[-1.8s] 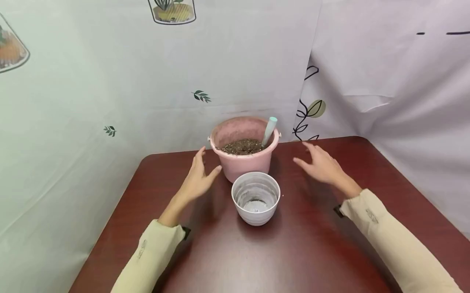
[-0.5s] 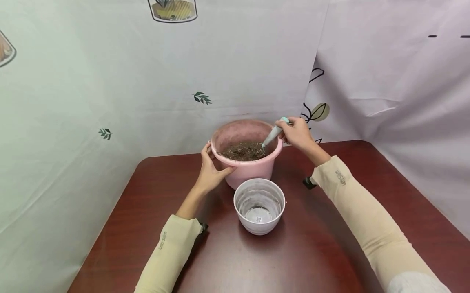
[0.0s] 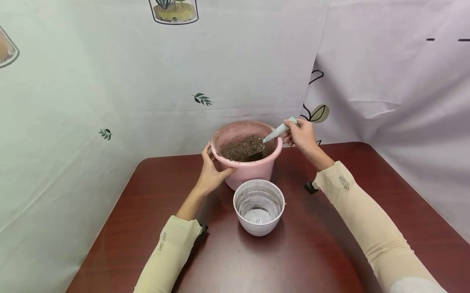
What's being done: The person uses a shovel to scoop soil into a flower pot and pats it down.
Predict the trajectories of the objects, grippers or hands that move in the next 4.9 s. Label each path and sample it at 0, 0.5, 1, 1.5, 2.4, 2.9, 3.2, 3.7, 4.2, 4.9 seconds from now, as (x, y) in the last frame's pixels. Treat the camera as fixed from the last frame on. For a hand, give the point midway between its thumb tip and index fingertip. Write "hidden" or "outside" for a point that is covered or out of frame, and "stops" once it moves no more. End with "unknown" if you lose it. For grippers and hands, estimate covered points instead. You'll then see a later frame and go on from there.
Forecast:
light blue garden shovel: (268, 138) (275, 135) (278, 130) (288, 154) (282, 179) (280, 179) (283, 176) (290, 131) (269, 128) (253, 138)
left hand: (219, 155) (221, 179) (245, 206) (244, 205) (244, 204) (245, 205) (245, 205) (215, 159) (220, 152) (220, 153)
right hand: (282, 122) (292, 118) (299, 111) (311, 132) (296, 160) (293, 167) (297, 155) (317, 115) (280, 113) (255, 126)

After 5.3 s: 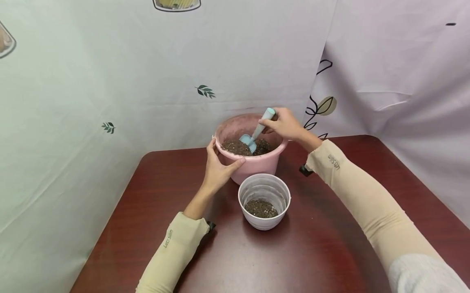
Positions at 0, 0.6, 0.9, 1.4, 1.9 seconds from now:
light blue garden shovel: (255, 136) (258, 137) (265, 133) (270, 131) (278, 128)
left hand: (224, 148) (224, 148) (224, 148) (224, 148) (223, 158)
right hand: (257, 123) (264, 121) (277, 117) (284, 116) (295, 114)

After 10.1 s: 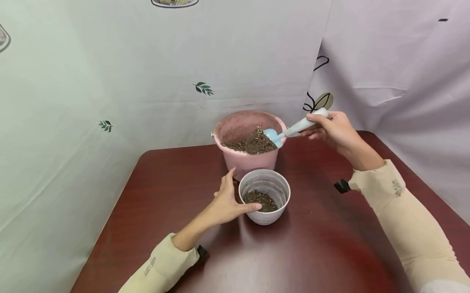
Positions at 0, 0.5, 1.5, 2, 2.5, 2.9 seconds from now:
light blue garden shovel: (286, 133) (286, 172) (279, 169) (278, 168) (290, 134) (278, 116)
left hand: (244, 186) (249, 194) (250, 194) (250, 194) (225, 163) (223, 140)
right hand: (303, 117) (304, 153) (292, 159) (291, 153) (310, 112) (293, 95)

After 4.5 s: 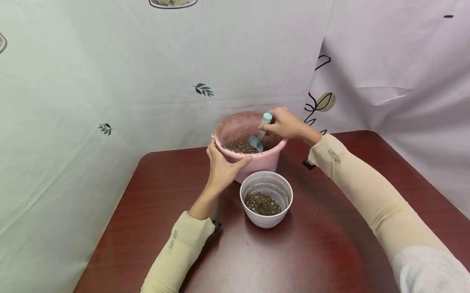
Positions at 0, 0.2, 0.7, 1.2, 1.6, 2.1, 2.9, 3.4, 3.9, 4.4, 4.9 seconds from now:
light blue garden shovel: (260, 138) (260, 138) (262, 139) (259, 142) (264, 136) (266, 135) (272, 129) (279, 127) (287, 157) (285, 174) (285, 166)
left hand: (227, 145) (227, 146) (228, 146) (228, 146) (227, 146) (227, 146) (222, 152) (249, 194) (252, 198) stops
right hand: (259, 128) (259, 128) (264, 125) (264, 125) (272, 119) (277, 117) (285, 111) (295, 107) (303, 134) (299, 157) (299, 149)

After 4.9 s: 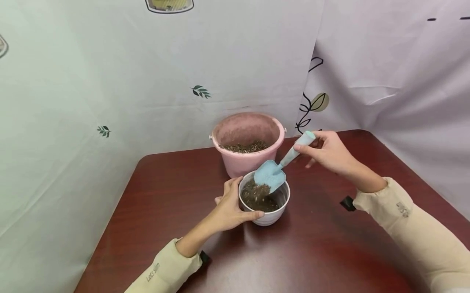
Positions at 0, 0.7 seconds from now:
left hand: (251, 195) (236, 185)
right hand: (295, 148) (302, 137)

